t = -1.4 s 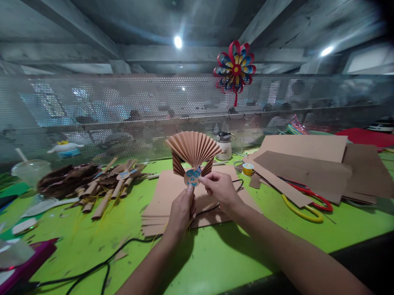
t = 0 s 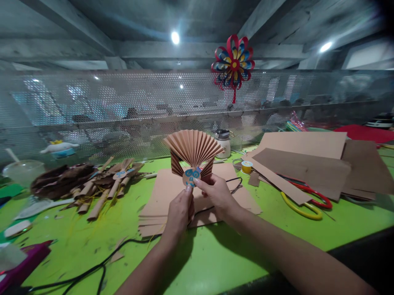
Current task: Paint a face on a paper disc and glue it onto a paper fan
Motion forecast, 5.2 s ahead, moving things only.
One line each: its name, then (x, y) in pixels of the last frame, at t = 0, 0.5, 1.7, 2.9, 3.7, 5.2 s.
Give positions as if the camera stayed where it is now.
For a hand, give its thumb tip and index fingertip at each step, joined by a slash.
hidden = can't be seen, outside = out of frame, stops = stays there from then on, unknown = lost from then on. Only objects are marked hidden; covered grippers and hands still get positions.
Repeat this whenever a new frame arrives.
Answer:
pleated brown paper fan with painted face disc: (192, 158) (192, 160) (192, 160) (183, 160) (193, 158) (185, 162)
left hand: (189, 185)/(193, 202) (189, 186)/(195, 200) (190, 187)/(196, 199) (185, 186)/(194, 190) unknown
right hand: (194, 180)/(196, 182) (196, 179)/(198, 181) (196, 181)/(198, 182) (185, 199)/(186, 197) (190, 192)/(191, 190) (191, 199)/(190, 195)

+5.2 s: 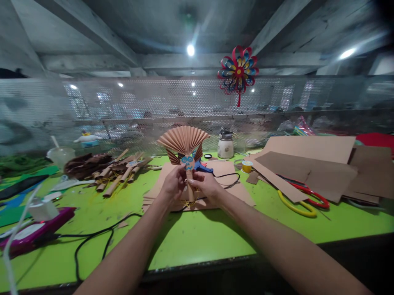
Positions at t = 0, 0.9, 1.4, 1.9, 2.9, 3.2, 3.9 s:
pleated brown paper fan with painted face disc: (185, 152) (183, 153) (183, 153) (186, 152) (204, 154) (204, 152) (199, 148)
left hand: (185, 161)/(189, 162) (187, 164)/(191, 164) (187, 164)/(192, 164) (190, 169)/(194, 168) (202, 176)/(203, 176) (201, 175)/(203, 174) (199, 172)/(202, 171)
right hand: (186, 182)/(187, 180) (184, 185)/(185, 182) (184, 185)/(187, 183) (186, 183)/(188, 179) (220, 148)/(219, 148) (219, 147)/(220, 149) (217, 158)/(211, 154)

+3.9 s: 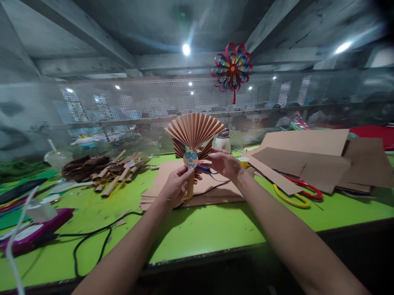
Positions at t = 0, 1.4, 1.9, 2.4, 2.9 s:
pleated brown paper fan with painted face disc: (193, 145) (206, 150) (207, 151) (206, 153) (180, 147)
left hand: (194, 169)/(198, 168) (201, 174)/(204, 175) (202, 174)/(203, 173) (201, 173)/(202, 172) (184, 163)/(187, 163)
right hand: (210, 154)/(204, 150) (205, 159)/(207, 163) (205, 159)/(204, 161) (203, 160)/(202, 162) (194, 170)/(191, 169)

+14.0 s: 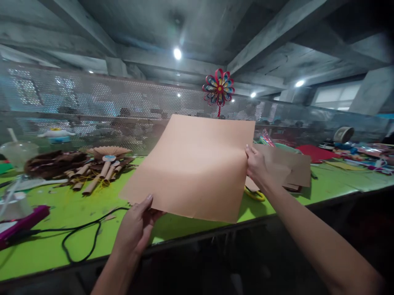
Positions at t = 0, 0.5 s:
left hand: (156, 197)/(155, 193) (151, 207)/(151, 202)

